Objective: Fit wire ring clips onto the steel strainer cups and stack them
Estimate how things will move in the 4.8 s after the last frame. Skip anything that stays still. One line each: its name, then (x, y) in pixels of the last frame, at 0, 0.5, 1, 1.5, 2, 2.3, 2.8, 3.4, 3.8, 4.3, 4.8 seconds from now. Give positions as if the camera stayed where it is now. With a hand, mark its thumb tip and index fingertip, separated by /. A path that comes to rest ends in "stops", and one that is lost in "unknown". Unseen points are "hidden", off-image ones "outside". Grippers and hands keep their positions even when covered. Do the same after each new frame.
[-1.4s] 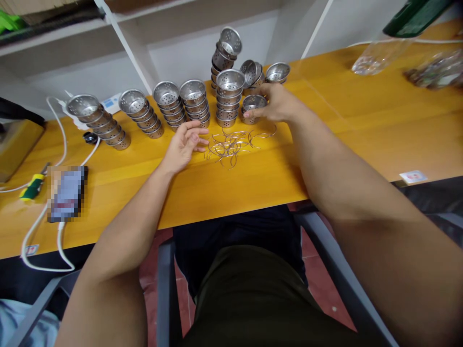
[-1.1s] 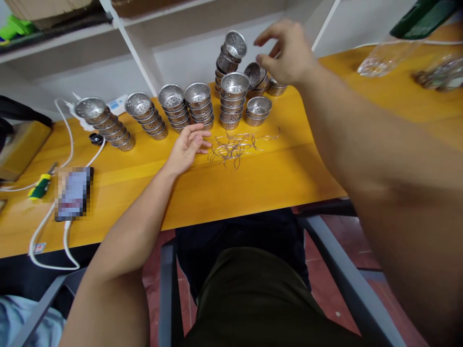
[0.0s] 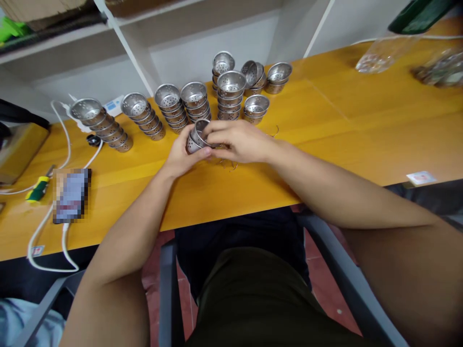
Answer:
perforated steel strainer cup: (201, 131) (196, 135) (202, 131) (196, 125) (203, 131) (267, 44) (256, 98) (257, 99) stops
perforated steel strainer cup: (193, 143) (188, 141) (192, 139) (185, 136) (191, 144) (193, 135) (194, 136) (197, 137) (201, 136) (205, 136) (212, 139)
left hand: (205, 156)/(200, 124) (212, 155)/(198, 123) (216, 156)/(200, 120) (203, 145)/(191, 118) (203, 150)/(198, 129) (200, 152)/(190, 119) (201, 146)/(193, 121) (207, 156)/(194, 120) (211, 157)/(196, 123) (212, 156)/(203, 123) (222, 160)/(211, 123)
right hand: (207, 153)/(209, 153) (205, 156)/(198, 142) (201, 128)/(215, 133) (222, 113)/(229, 127) (206, 150)/(202, 141) (263, 74)/(255, 83) (252, 112)/(252, 114) (248, 118)/(248, 117) (214, 134)/(209, 126) (200, 154)/(197, 145) (197, 135)/(218, 139)

